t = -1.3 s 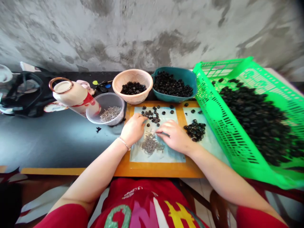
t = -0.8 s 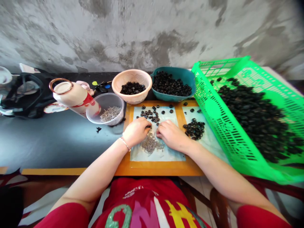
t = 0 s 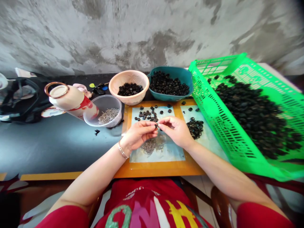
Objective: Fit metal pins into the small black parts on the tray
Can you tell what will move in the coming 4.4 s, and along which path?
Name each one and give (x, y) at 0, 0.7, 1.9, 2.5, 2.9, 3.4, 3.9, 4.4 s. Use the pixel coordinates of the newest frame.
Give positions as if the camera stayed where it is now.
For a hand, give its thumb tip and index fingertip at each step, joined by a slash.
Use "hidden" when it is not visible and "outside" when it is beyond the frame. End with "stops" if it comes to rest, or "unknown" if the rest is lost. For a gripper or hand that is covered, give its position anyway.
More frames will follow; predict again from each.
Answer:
small black plastic housing: hidden hidden (162, 126) (162, 128) (161, 129) (159, 130) (160, 135) (160, 136)
left hand: (156, 127)/(157, 126) (159, 128)/(157, 126) (158, 129)/(156, 126) (160, 131)/(158, 127) (160, 130)/(159, 128) (159, 129)/(158, 131) (161, 131)/(158, 137) (162, 132)/(159, 139)
right hand: (159, 125)/(158, 124) (162, 124)/(158, 115) (160, 129)/(162, 123) (160, 130)/(160, 126) (160, 132)/(159, 128) (160, 133)/(158, 128) (159, 138)/(153, 130) (158, 139)/(155, 136)

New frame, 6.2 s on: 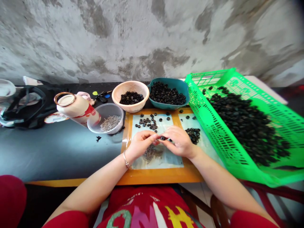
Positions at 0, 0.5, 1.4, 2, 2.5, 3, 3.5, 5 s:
small black plastic housing: (163, 138) (202, 112) hidden hidden hidden hidden hidden hidden
small black wheel: hidden hidden hidden (143, 123) (156, 129) (160, 131) (157, 131) (154, 129)
left hand: (159, 135)/(160, 140) (149, 125)/(150, 127) (139, 122)/(141, 123) (146, 126)/(146, 125) (156, 132)/(155, 128) (162, 134)/(161, 129) (156, 133)/(156, 127) (152, 130)/(153, 128)
right hand: (161, 141)/(159, 139) (206, 115)/(196, 107) (151, 142)/(152, 143) (162, 131)/(161, 132) (165, 126)/(163, 128) (163, 129)/(162, 131) (158, 129)/(158, 132) (178, 121)/(177, 120)

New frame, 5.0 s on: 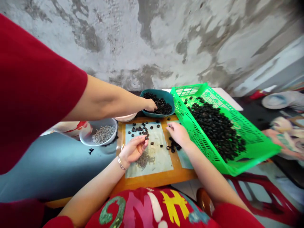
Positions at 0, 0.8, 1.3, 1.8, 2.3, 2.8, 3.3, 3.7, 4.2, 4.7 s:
small black wheel: (146, 138) (146, 137) (151, 140) (153, 142) hidden hidden hidden hidden hidden hidden
small black plastic housing: hidden (153, 138) (155, 141) (156, 143) (156, 144) (155, 147) (158, 151) (158, 152) (158, 150) (158, 149)
left hand: (145, 138)/(146, 137) (147, 139)/(145, 136) (151, 143)/(148, 140) (153, 145)/(151, 141) (154, 145)/(152, 142) (155, 144)/(153, 145) (159, 147)/(156, 149) (159, 148)/(155, 152) (162, 158)/(158, 145) (163, 155)/(160, 147)
right hand: (166, 129)/(165, 127) (153, 140)/(150, 134) (154, 144)/(153, 138) (155, 146)/(155, 141) (154, 147)/(156, 143) (156, 150)/(154, 144) (156, 153)/(155, 145) (157, 155)/(152, 145) (157, 152)/(154, 147) (158, 150)/(155, 148)

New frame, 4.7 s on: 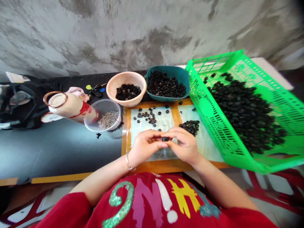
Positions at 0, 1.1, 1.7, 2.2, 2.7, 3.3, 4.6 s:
small black wheel: hidden (148, 129) (155, 130) (155, 131) (155, 131) (154, 129) (159, 132)
small black plastic housing: hidden hidden hidden hidden hidden (174, 123) (163, 133)
metal pin: hidden (153, 139) (157, 130) (156, 131) hidden hidden hidden
left hand: (170, 146)/(167, 137) (149, 130)/(152, 129) (156, 133)/(156, 130) (156, 134)/(156, 131) (157, 134)/(154, 131) (155, 130)/(154, 127) (160, 134)/(160, 131)
right hand: (164, 140)/(162, 137) (154, 140)/(155, 141) (156, 129)/(158, 129) (157, 131)/(158, 132) (163, 131)/(162, 128) (175, 126)/(171, 123) (165, 136)/(160, 129)

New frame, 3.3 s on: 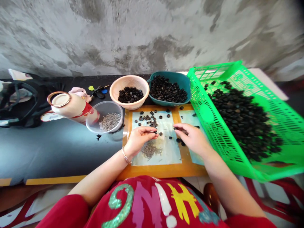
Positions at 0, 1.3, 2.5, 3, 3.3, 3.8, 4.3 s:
small black wheel: (156, 132) (162, 136) hidden hidden hidden hidden hidden
small black plastic housing: (176, 128) (166, 137) (166, 144) (167, 144) (168, 145) (168, 147) (172, 140)
left hand: (157, 134)/(156, 130) (163, 138)/(163, 135) (168, 141)/(164, 143) (168, 143)/(164, 140) (169, 145)/(166, 144) (168, 145)/(165, 145) (164, 137)/(164, 139)
right hand: (176, 131)/(173, 127) (167, 140)/(163, 133) (166, 146)/(166, 142) (167, 147)/(167, 143) (167, 148)/(168, 143) (168, 151)/(160, 140) (170, 142)/(167, 139)

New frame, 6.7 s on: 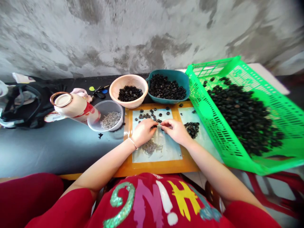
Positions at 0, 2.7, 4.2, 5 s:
small black plastic housing: hidden (165, 127) (158, 128) (156, 131)
left hand: (155, 128)/(158, 125) (152, 131)/(151, 127) (156, 130)/(154, 126) (156, 129)/(154, 132)
right hand: (162, 127)/(160, 126) (164, 129)/(164, 125) (157, 131)/(156, 127) (156, 135)/(155, 129)

